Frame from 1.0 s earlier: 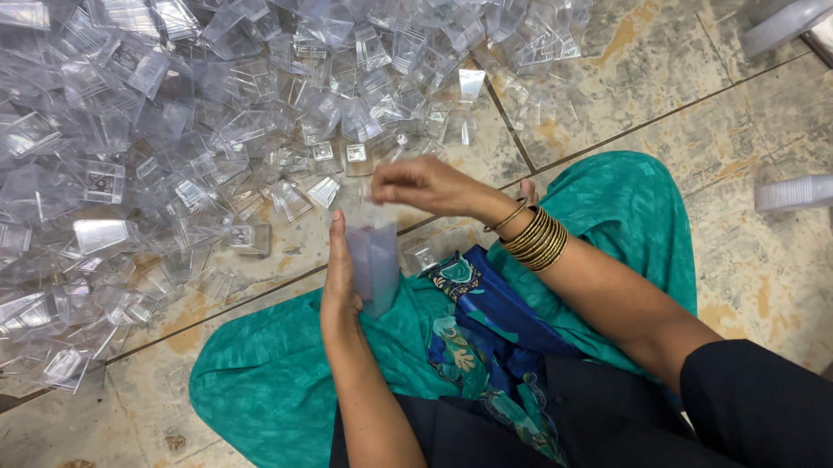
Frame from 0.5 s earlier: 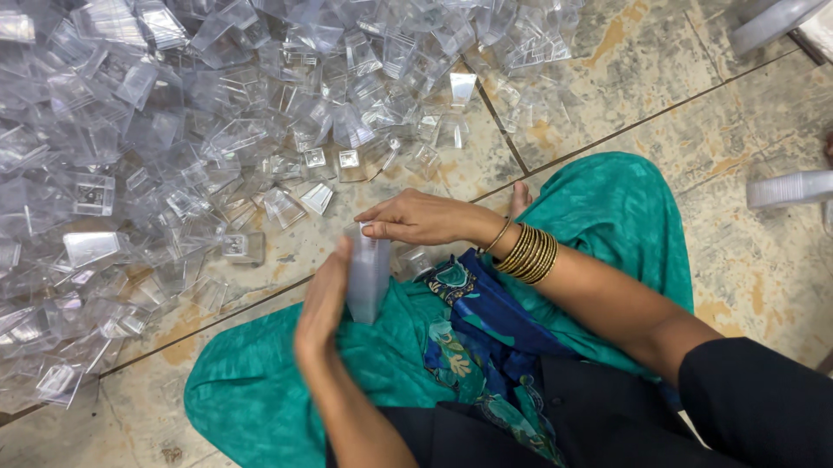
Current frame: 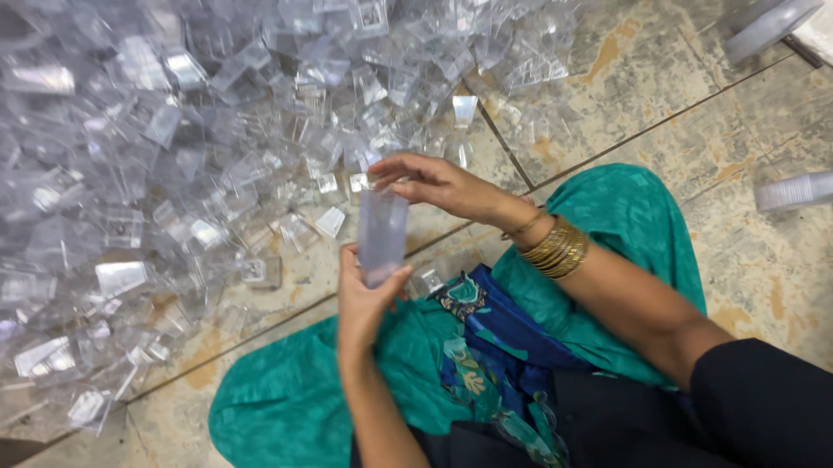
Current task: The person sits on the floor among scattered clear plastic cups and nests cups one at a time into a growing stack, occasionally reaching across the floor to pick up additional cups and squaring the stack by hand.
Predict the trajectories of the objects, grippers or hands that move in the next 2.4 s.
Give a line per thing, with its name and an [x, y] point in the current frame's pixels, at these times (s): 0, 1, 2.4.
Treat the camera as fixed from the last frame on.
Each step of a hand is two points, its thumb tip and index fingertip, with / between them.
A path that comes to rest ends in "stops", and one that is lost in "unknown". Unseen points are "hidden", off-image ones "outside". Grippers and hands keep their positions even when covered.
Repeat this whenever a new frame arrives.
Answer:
stack of clear plastic cups: [383, 235] [388, 198] [394, 210]
left hand: [409, 270]/[373, 250] [395, 226]/[398, 216] [391, 233]/[406, 222]
right hand: [396, 194]/[371, 177] [391, 146]/[375, 147] [393, 161]/[378, 162]

